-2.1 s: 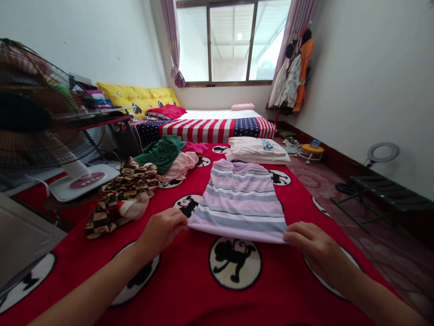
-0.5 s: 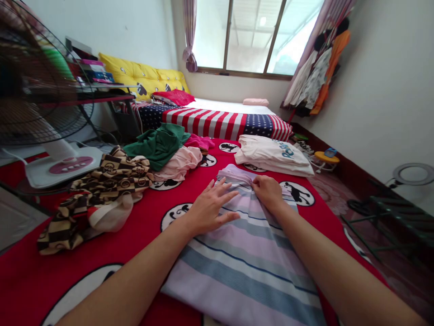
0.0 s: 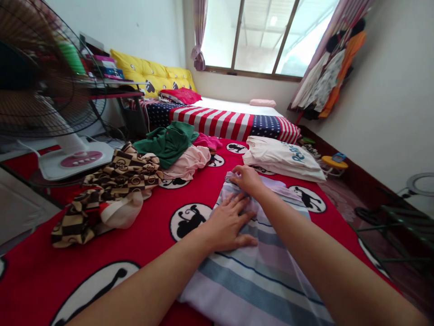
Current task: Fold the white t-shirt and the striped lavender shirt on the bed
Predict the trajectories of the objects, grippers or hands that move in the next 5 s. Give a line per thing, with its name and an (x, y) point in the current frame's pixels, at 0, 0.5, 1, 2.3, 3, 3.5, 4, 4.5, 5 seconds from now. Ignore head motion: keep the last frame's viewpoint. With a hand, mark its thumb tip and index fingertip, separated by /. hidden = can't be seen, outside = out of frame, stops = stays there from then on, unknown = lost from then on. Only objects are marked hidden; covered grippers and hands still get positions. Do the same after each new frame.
striped lavender shirt: (261, 246) (254, 243) (259, 244) (257, 244) (257, 241) (257, 222) (261, 188) (229, 224) (242, 225)
left hand: (260, 245)/(258, 213) (256, 238)/(247, 199) (253, 236)/(245, 197) (252, 232)/(243, 198) (216, 179)/(226, 179) (199, 171)/(216, 176) (206, 174)/(213, 172) (202, 173)/(209, 173) (208, 221)/(201, 198)
right hand: (231, 178)/(232, 172) (233, 172)/(236, 174) (259, 186)/(262, 188) (303, 195)/(302, 188) outside/(231, 285) (266, 260)/(252, 248) (257, 154)/(254, 157) (226, 280)/(233, 240) (270, 285)/(254, 260)

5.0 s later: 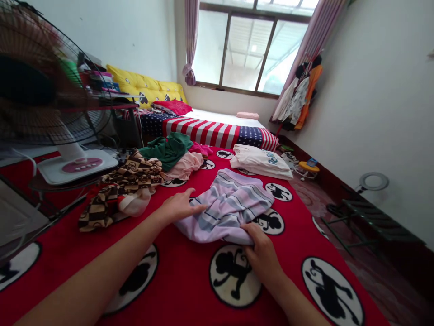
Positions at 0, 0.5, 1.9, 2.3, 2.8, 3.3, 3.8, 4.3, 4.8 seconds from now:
striped lavender shirt: (229, 206) (240, 227) (235, 223) (231, 226) (232, 224) (234, 228) stops
left hand: (204, 207)/(197, 193) (198, 255)/(203, 223) (225, 184)/(224, 182) (219, 204)/(220, 202) (231, 178)/(228, 177) (228, 181)/(221, 168) (233, 192)/(232, 183) (213, 175)/(215, 174) (190, 290)/(218, 250)
right hand: (249, 246)/(238, 230) (304, 288)/(286, 291) (262, 201)/(258, 196) (247, 225)/(240, 226) (255, 185)/(259, 180) (248, 186)/(250, 175) (244, 196)/(245, 186) (234, 224)/(233, 211) (267, 283)/(243, 266)

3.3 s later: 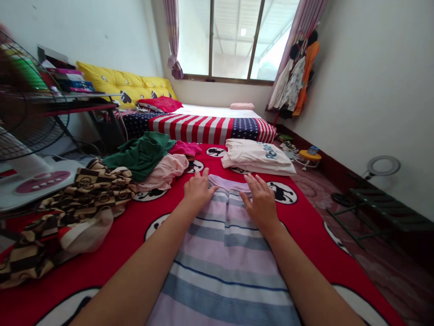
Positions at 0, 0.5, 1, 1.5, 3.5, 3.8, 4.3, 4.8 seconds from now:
striped lavender shirt: (224, 246) (224, 246) (224, 246) (224, 246) (255, 243) (264, 244) (261, 247) (253, 243)
left hand: (217, 186)/(208, 170) (224, 200)/(223, 188) (194, 184)/(198, 181) outside/(194, 308) (184, 206)/(186, 202) (221, 314)/(225, 282) (228, 232)/(231, 228) (229, 224)/(224, 200)
right hand: (242, 191)/(243, 177) (237, 203)/(239, 189) (221, 254)/(221, 232) outside/(236, 323) unknown

